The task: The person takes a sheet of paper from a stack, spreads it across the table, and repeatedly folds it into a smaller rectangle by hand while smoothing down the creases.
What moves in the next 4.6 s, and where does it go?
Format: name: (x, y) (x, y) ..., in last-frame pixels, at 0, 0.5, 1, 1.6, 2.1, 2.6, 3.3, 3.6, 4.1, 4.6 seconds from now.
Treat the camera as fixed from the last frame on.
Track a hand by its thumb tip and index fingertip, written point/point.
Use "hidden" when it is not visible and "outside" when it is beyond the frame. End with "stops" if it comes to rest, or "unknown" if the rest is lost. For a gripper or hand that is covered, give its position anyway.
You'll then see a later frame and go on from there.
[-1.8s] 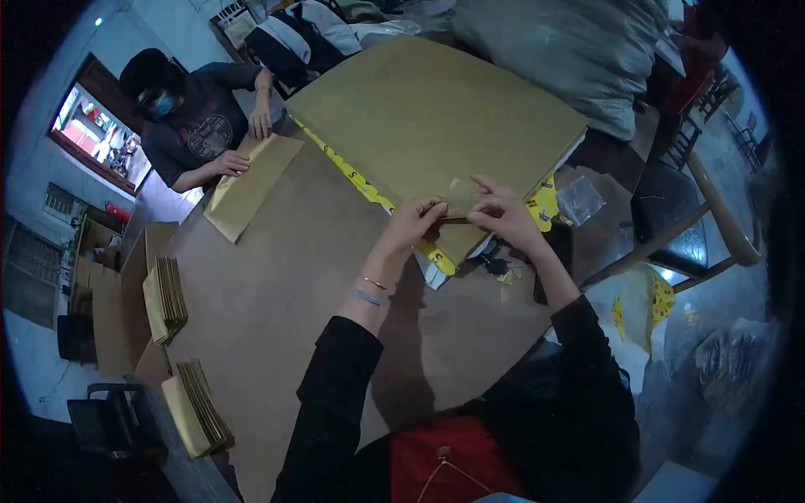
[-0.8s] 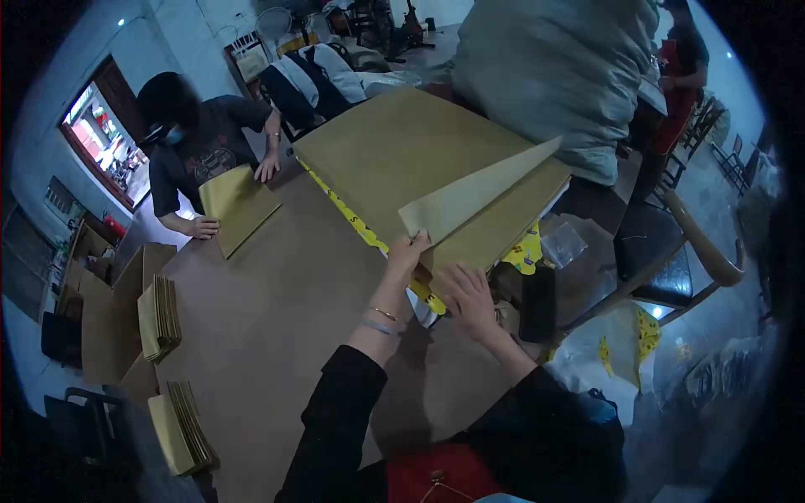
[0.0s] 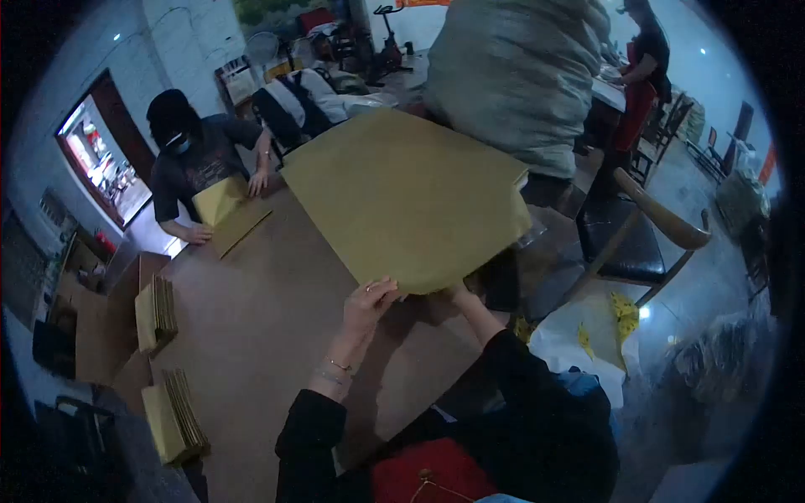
gold paper sheet: (405, 201) (369, 347) (256, 451) (203, 390) (294, 386) (303, 409) (291, 433) (299, 423) (309, 419) (309, 403)
left hand: (389, 295)/(394, 285) (303, 463)/(306, 456) (157, 502)/(159, 493) (181, 474)/(173, 454) (247, 455)/(255, 454) (266, 491)/(256, 477) outside/(267, 499) (265, 499)/(259, 490) (255, 493)/(262, 493) (256, 488)/(261, 489)
right hand: (423, 281)/(421, 268) (461, 325)/(460, 311) (476, 320)/(468, 292) (298, 119)/(304, 112) (338, 270)/(342, 253) (420, 340)/(420, 321) (418, 374)/(410, 371) (410, 347)/(409, 340) (432, 356)/(432, 351) (415, 347)/(433, 343)

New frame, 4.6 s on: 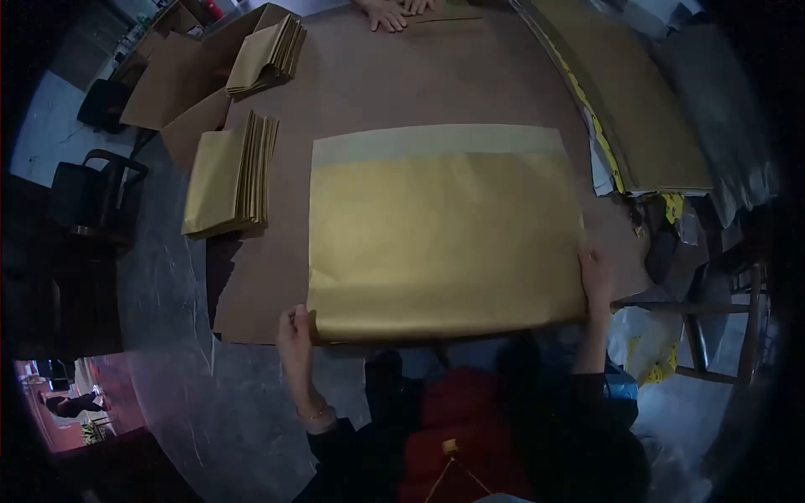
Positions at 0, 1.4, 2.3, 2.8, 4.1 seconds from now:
left hand: (304, 309)/(305, 311) (322, 307)/(313, 308) (320, 306)/(312, 305) (321, 305)/(313, 307) (384, 294)/(354, 269)
right hand: (580, 247)/(589, 255) (577, 210)/(586, 221) stops

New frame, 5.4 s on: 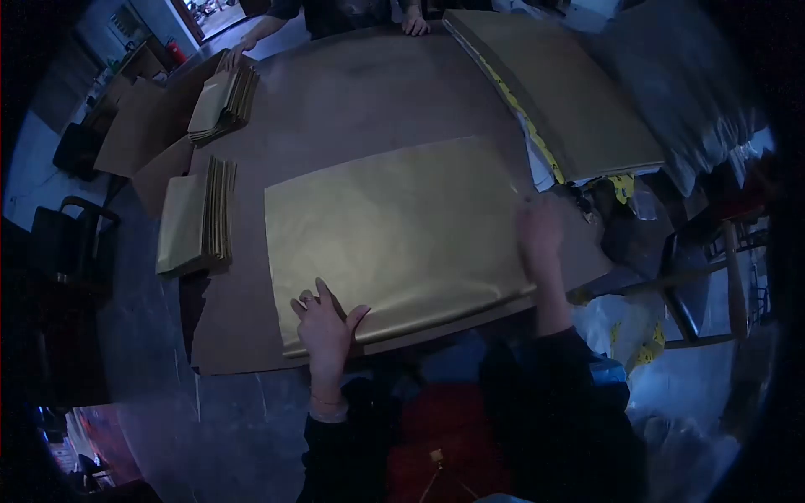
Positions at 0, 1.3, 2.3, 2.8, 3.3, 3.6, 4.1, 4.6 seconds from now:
gold paper sheet: (400, 241) (401, 244) (399, 247) (394, 248) (381, 250) stops
left hand: (367, 309)/(315, 282) (365, 308)/(316, 287) (339, 307)/(315, 288) (314, 324)/(281, 308) (363, 342)/(335, 320) (466, 357)/(455, 320) (337, 370)/(302, 351) (393, 363)/(375, 336)
right hand: (521, 206)/(530, 203) (501, 235)/(507, 215) (507, 267)/(518, 240) (554, 259)/(559, 235) (549, 255)/(555, 233) (550, 255)/(556, 233) (552, 252)/(557, 233) (527, 259)/(538, 235)

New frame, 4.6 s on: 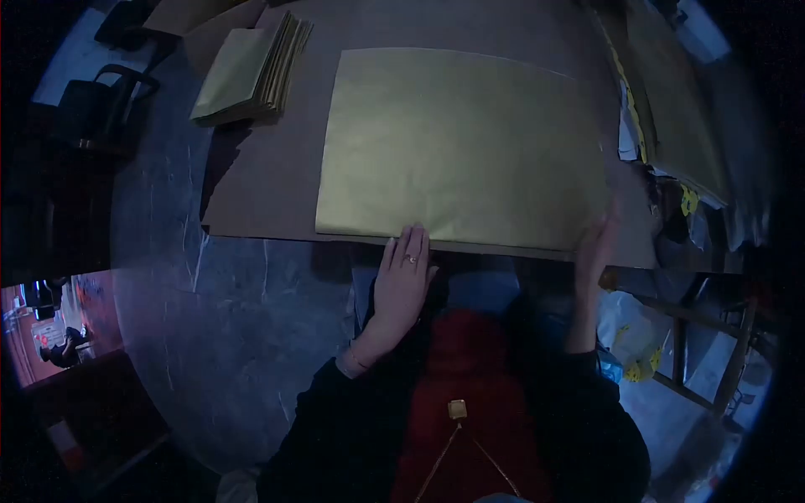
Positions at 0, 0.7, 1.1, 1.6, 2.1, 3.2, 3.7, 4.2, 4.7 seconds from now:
gold paper sheet: (465, 145) (482, 153) (481, 151) (478, 150) (462, 138) (402, 138) stops
left hand: (431, 268)/(426, 231) (428, 273)/(423, 233) (451, 278)/(452, 236) (466, 274)/(473, 240) (460, 271)/(469, 242) (469, 278)/(470, 243) (431, 306)/(442, 287) (324, 241)/(322, 219) (330, 241)/(326, 219)
right hand: (598, 214)/(614, 197) (596, 261)/(603, 243) (607, 238)/(610, 250) (605, 240)/(599, 227) (496, 181)/(514, 135) (326, 226)/(313, 195) (326, 233)/(319, 189) (330, 234)/(326, 188) (441, 237)/(447, 197)

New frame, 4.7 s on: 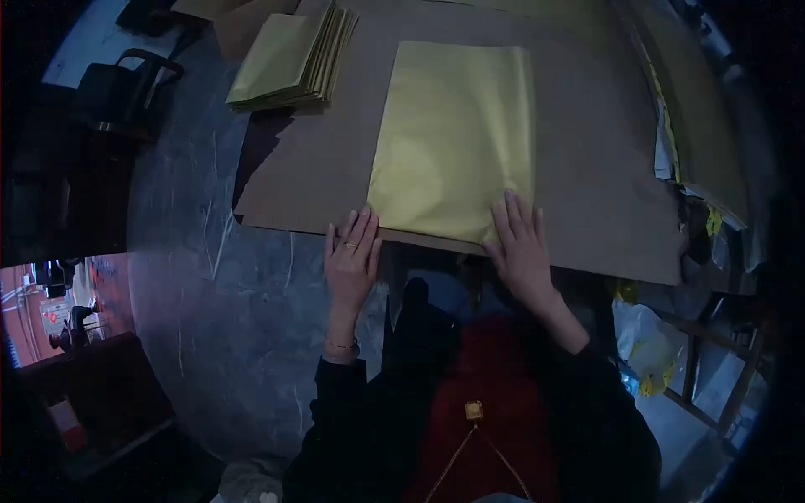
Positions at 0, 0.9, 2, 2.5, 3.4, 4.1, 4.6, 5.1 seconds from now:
left hand: (377, 240)/(374, 217) (397, 247)/(409, 223) (462, 271)/(472, 234) (461, 269)/(474, 237) (417, 253)/(392, 223) (384, 229)/(372, 219) stops
right hand: (490, 243)/(498, 203) (520, 246)/(525, 212) (524, 194)/(526, 159) (528, 87)/(529, 66) (519, 261)/(523, 226) (521, 256)/(523, 225) (524, 255)/(523, 224) (524, 256)/(520, 230)

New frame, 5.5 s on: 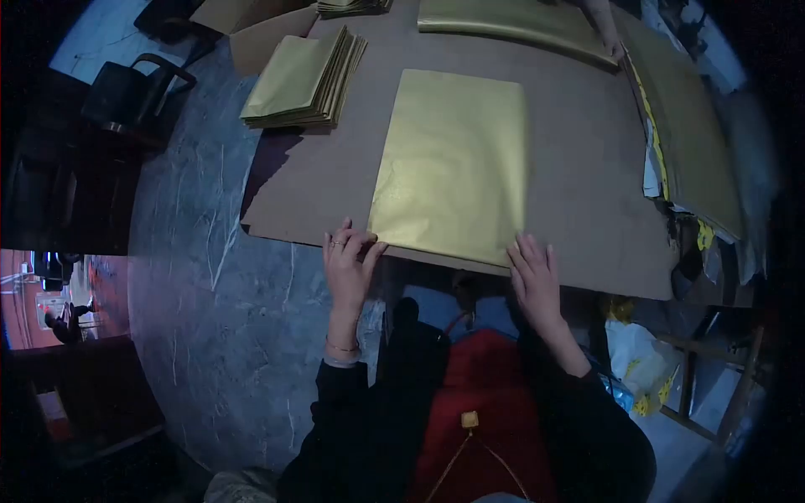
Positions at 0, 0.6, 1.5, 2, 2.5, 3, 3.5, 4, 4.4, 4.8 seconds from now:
gold paper sheet: (454, 161) (460, 162) (461, 157) (459, 158) (450, 165) (461, 83) (493, 184) (504, 194) (503, 192) (509, 204)
left hand: (381, 246)/(370, 239) (374, 247)/(372, 242) (464, 270)/(464, 256) (467, 267)/(465, 260) (479, 271)/(471, 255) (469, 261)/(462, 237) (399, 229)/(351, 187) (424, 255)/(434, 223) (455, 210)/(463, 186) (466, 243)/(478, 207)
right hand: (516, 272)/(512, 246) (378, 295)/(388, 246) (477, 279)/(467, 243) (528, 100)/(521, 85) (516, 95)/(515, 103) (536, 25)/(538, 20) (549, 252)/(527, 253) (541, 270)/(529, 232) (553, 236)/(538, 210) (573, 240)/(563, 231)

